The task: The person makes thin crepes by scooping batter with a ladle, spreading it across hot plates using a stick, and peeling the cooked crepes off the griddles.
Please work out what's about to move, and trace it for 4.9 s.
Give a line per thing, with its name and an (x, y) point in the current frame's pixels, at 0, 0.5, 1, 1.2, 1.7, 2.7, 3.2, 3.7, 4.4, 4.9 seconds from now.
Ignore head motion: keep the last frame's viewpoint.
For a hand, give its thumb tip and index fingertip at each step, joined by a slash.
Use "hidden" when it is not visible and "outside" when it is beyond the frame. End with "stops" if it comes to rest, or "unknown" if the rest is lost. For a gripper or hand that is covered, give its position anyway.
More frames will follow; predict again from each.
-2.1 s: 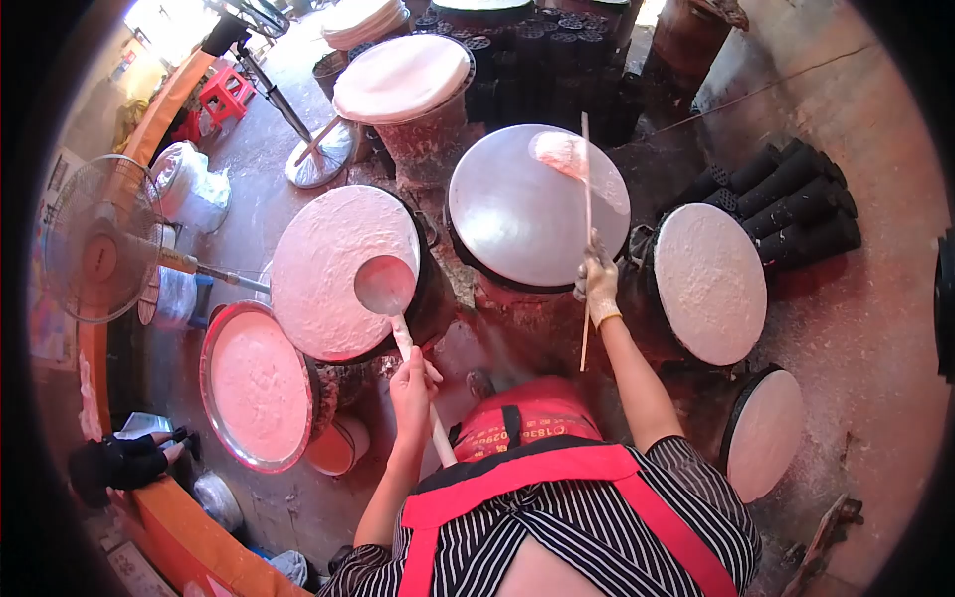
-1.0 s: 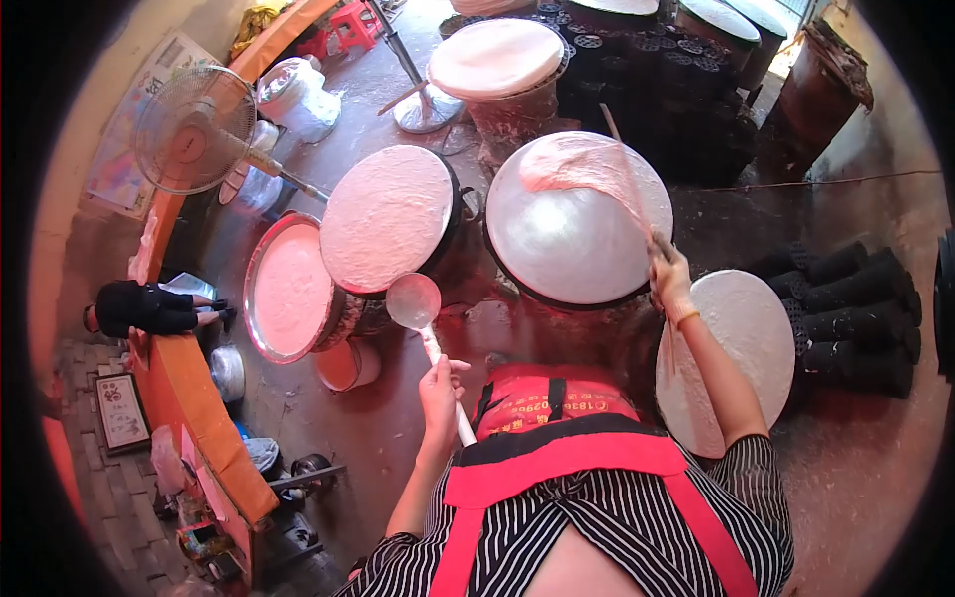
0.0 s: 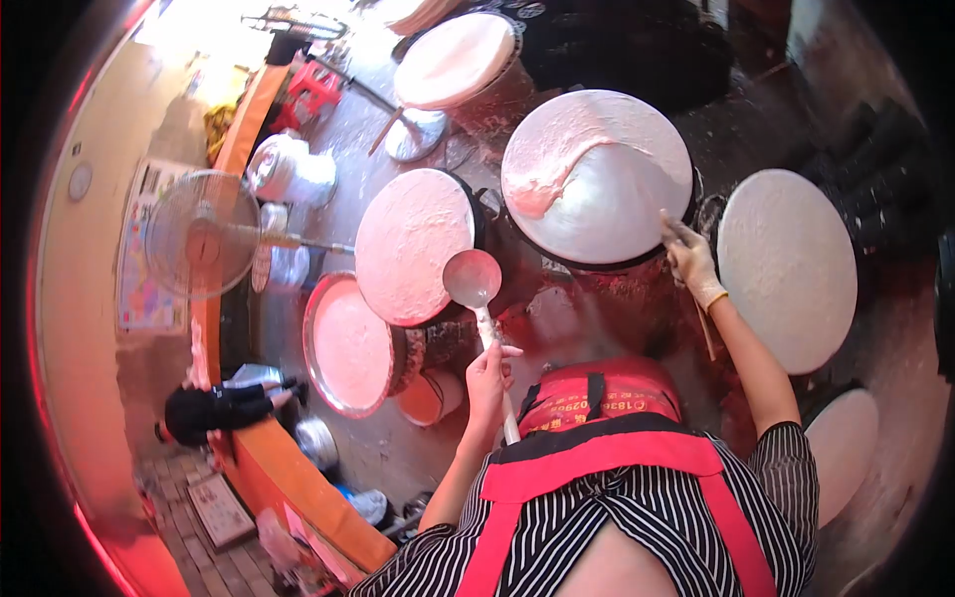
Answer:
metal ladle with pale handle: (483, 321) (399, 354) (369, 377) (381, 376) (421, 367) (494, 347) (464, 344) (455, 342) (460, 340) (505, 236)
long wooden spreading stick: (671, 239) (521, 267) (515, 294) (554, 305) (604, 289) (661, 231) (607, 244) (631, 274) (601, 271) (661, 308)
left hand: (494, 341)/(518, 352) (404, 377)/(421, 389) (377, 398)/(396, 408) (387, 400)/(405, 413) (430, 391)/(450, 404) (499, 374)/(524, 374) (477, 369)/(482, 370) (466, 364)/(468, 370) (471, 363)/(478, 362) (516, 249)/(513, 254)
right hand: (666, 233)/(661, 219) (514, 305)/(520, 282) (512, 304)/(509, 303) (548, 304)/(545, 295) (604, 299)/(604, 289) (654, 238)/(650, 229) (605, 250)/(612, 231) (624, 267)/(635, 250) (608, 289)/(610, 269) (653, 336)/(667, 319)

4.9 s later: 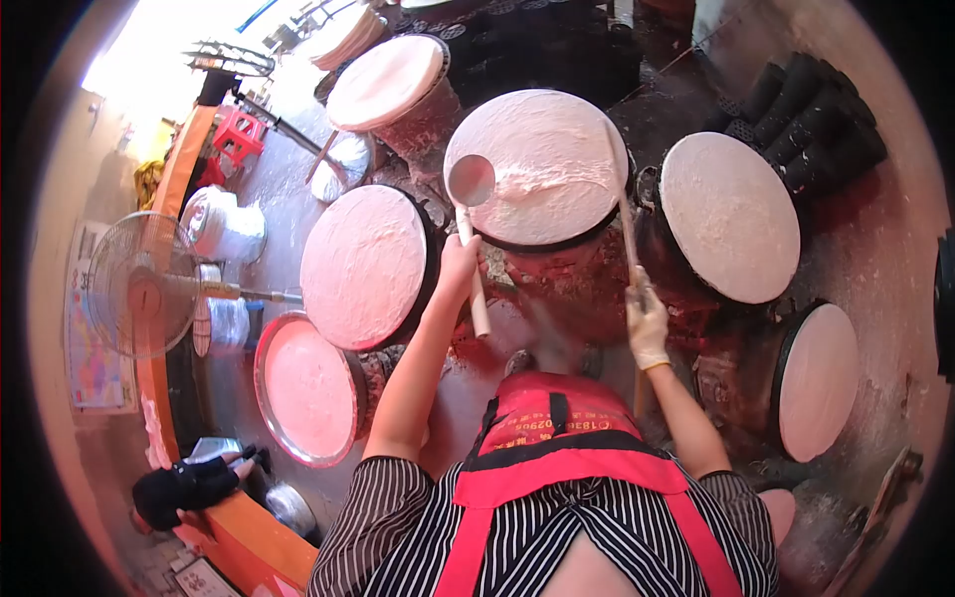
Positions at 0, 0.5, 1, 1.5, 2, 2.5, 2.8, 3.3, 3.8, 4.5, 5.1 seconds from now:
metal ladle with pale handle: (466, 224) (475, 226) (408, 234) (683, 424) (770, 480) (785, 527) (792, 546) (796, 513) (824, 465) (807, 501) (796, 569)
long wooden spreading stick: (631, 261) (506, 277) (490, 289) (698, 402) (753, 560) (775, 525) (779, 549) (779, 522) (817, 464) (792, 507) (775, 579)
thin round crepe: (777, 513) (777, 513) (777, 513) (777, 513) (777, 513) (777, 513) (777, 513) (777, 513) (756, 564) outside outside
left hand: (478, 235)/(475, 241) (489, 232)/(491, 235) (409, 246)/(406, 253) (654, 425)/(668, 440) (763, 484)/(758, 489) (784, 525)/(777, 529) (788, 547)/(782, 549) (791, 516)/(786, 518) (819, 472)/(813, 472) (803, 499)/(800, 509) (795, 572)/(790, 572)
right hand: (631, 288)/(639, 271) (511, 302)/(518, 283) (497, 324)/(509, 302) (662, 438)/(682, 434) (733, 566)/(733, 566) outside outside (736, 584)/(741, 592) (778, 526)/(783, 533) unknown

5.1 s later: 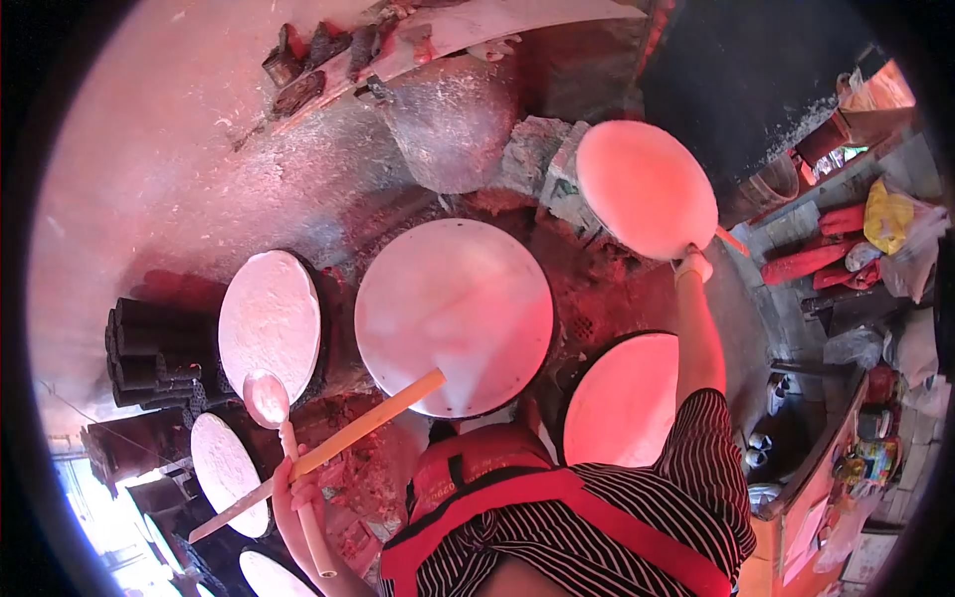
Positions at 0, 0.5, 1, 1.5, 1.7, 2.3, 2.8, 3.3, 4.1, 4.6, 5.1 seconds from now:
metal ladle with pale handle: (288, 440) (214, 417) (185, 384) (195, 359) (200, 351) (195, 355) (206, 434) outside outside outside hidden
long wooden spreading stick: (318, 455) (219, 443) (194, 406) (202, 385) (206, 380) (197, 383) (213, 460) (332, 588) outside outside outside
dark oily wiping cloth: (298, 93) (298, 93) (261, 184) (473, 241) (509, 389) (337, 183) (301, 91) stops
left hand: (281, 462)/(296, 444) (217, 430)/(225, 419) (185, 397)/(194, 390) (192, 375)/(203, 366) (196, 368)/(208, 361) (192, 371)/(204, 364) (213, 448)/(219, 438) outside outside outside unknown
right hand: (695, 240)/(694, 241) (291, 100)/(301, 92) (251, 187)/(253, 185) (466, 233)/(466, 216) (492, 378)/(496, 380) (290, 197)/(292, 189) (183, 338)/(187, 339) (368, 586)/(353, 582) outside outside outside

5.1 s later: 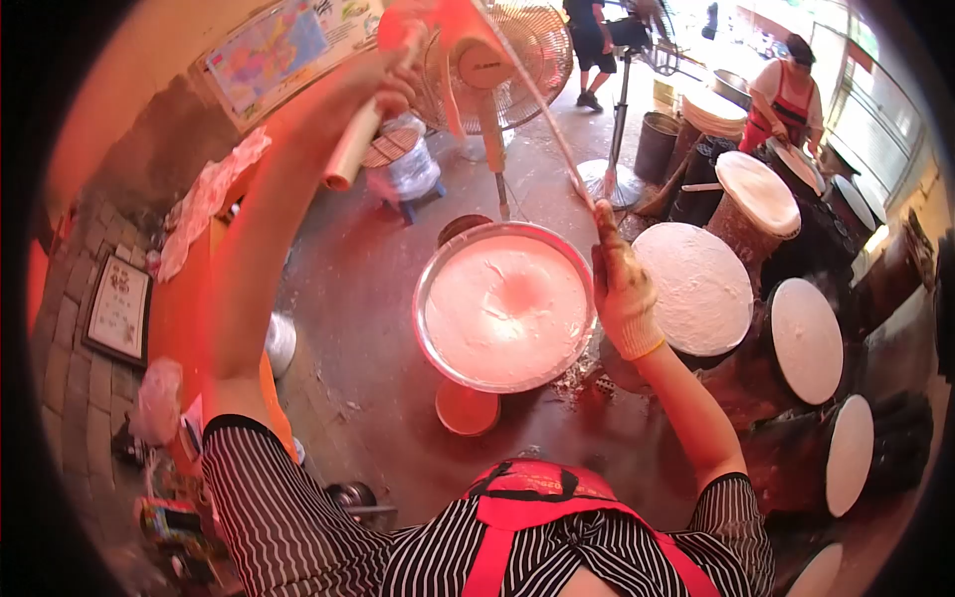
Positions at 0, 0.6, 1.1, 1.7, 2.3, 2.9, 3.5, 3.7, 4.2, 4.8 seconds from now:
metal ladle with pale handle: (391, 82) (657, 311) hidden hidden hidden outside outside outside stops
long wooden spreading stick: (575, 172) (722, 428) hidden outside outside outside outside outside outside outside
left hand: (407, 57)/(419, 63) (647, 303)/(643, 319) unknown
right hand: (602, 255)/(610, 211) (673, 502)/(701, 491) outside outside outside outside outside outside outside outside

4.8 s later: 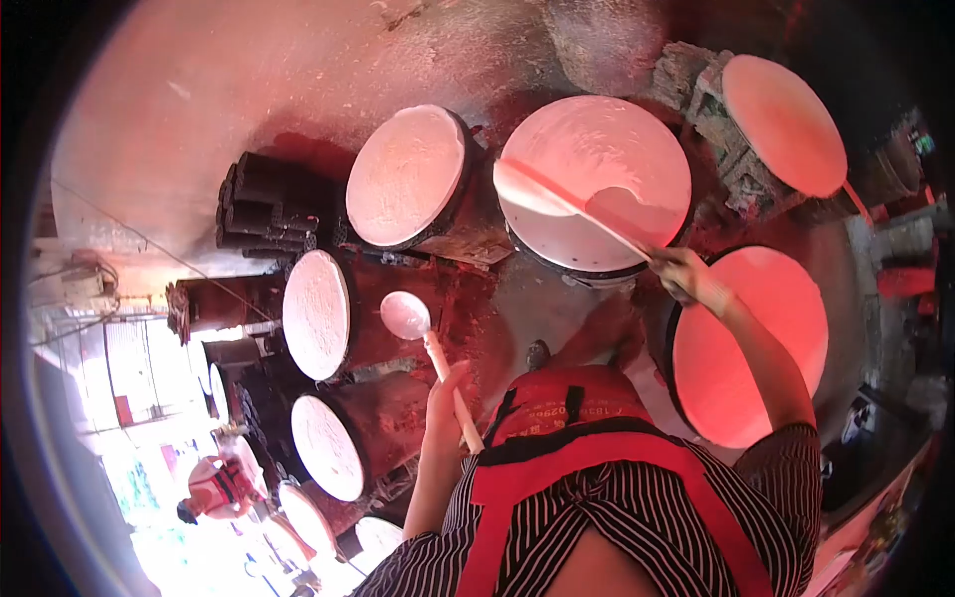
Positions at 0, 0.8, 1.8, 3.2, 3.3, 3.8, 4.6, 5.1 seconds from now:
metal ladle with pale handle: (433, 351) (367, 340) (391, 350) (503, 321) (514, 295) (481, 316) (511, 416) (628, 460)
long wooden spreading stick: (627, 242) (475, 245) (527, 302) (631, 302) (636, 318) (639, 354) (703, 428) (846, 319)
left hand: (462, 368)/(465, 367) (380, 366)/(388, 358) (401, 381)/(412, 371) (506, 342)/(508, 346) (520, 314)/(516, 322) (475, 325)/(483, 332) (498, 426)/(501, 433) (604, 476)/(628, 479)
right hand: (656, 263)/(645, 251) (466, 259)/(478, 242) (524, 317)/(532, 300) (634, 325)/(637, 308) (638, 338)/(644, 320) (632, 348)/(639, 329) (687, 424)/(708, 408) (842, 339)/(841, 332)

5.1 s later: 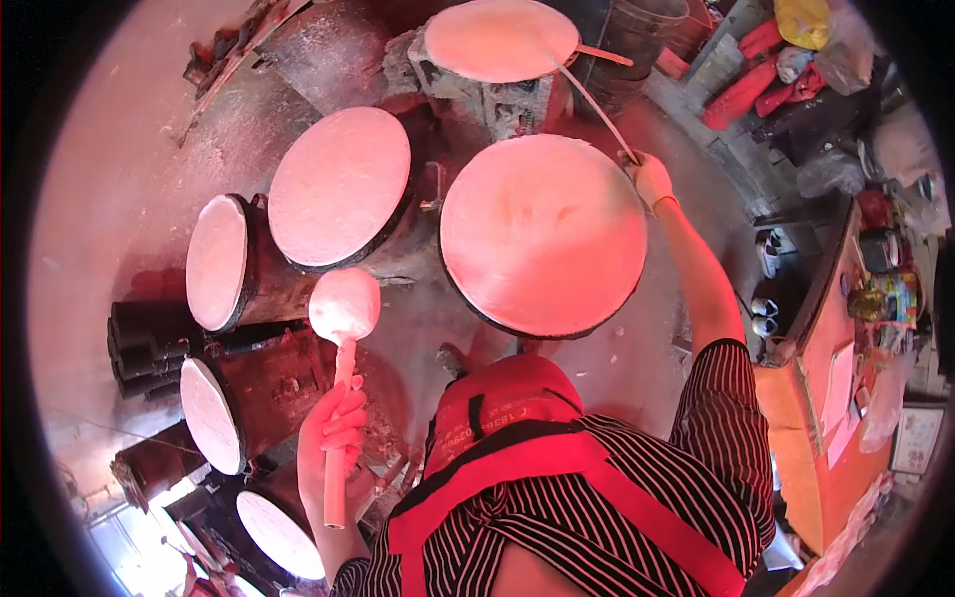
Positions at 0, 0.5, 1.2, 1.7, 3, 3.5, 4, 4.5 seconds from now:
metal ladle with pale handle: (345, 361) (340, 323) (261, 140) (265, 162) (519, 196) (421, 404) (405, 435) (476, 469)
long wooden spreading stick: (619, 142) (615, 108) (421, 44) (453, 75) (625, 274) (559, 298) (570, 284) (608, 259)
thin round crepe: (543, 234) (552, 221) (496, 18) (501, 38) stops
left hand: (335, 387)/(352, 379) (333, 348)/(347, 341) (258, 155)/(265, 156) (263, 181)/(274, 178) (540, 225)/(535, 228) (449, 423)/(446, 434) (431, 442)/(432, 450) (495, 465)/(493, 453)
right hand: (626, 160)/(625, 157) (618, 142)/(611, 132) (467, 30)/(454, 19) (471, 91)/(477, 83) (634, 299)/(630, 281) (557, 290)/(555, 274) (567, 293)/(566, 268) (622, 272)/(608, 256)

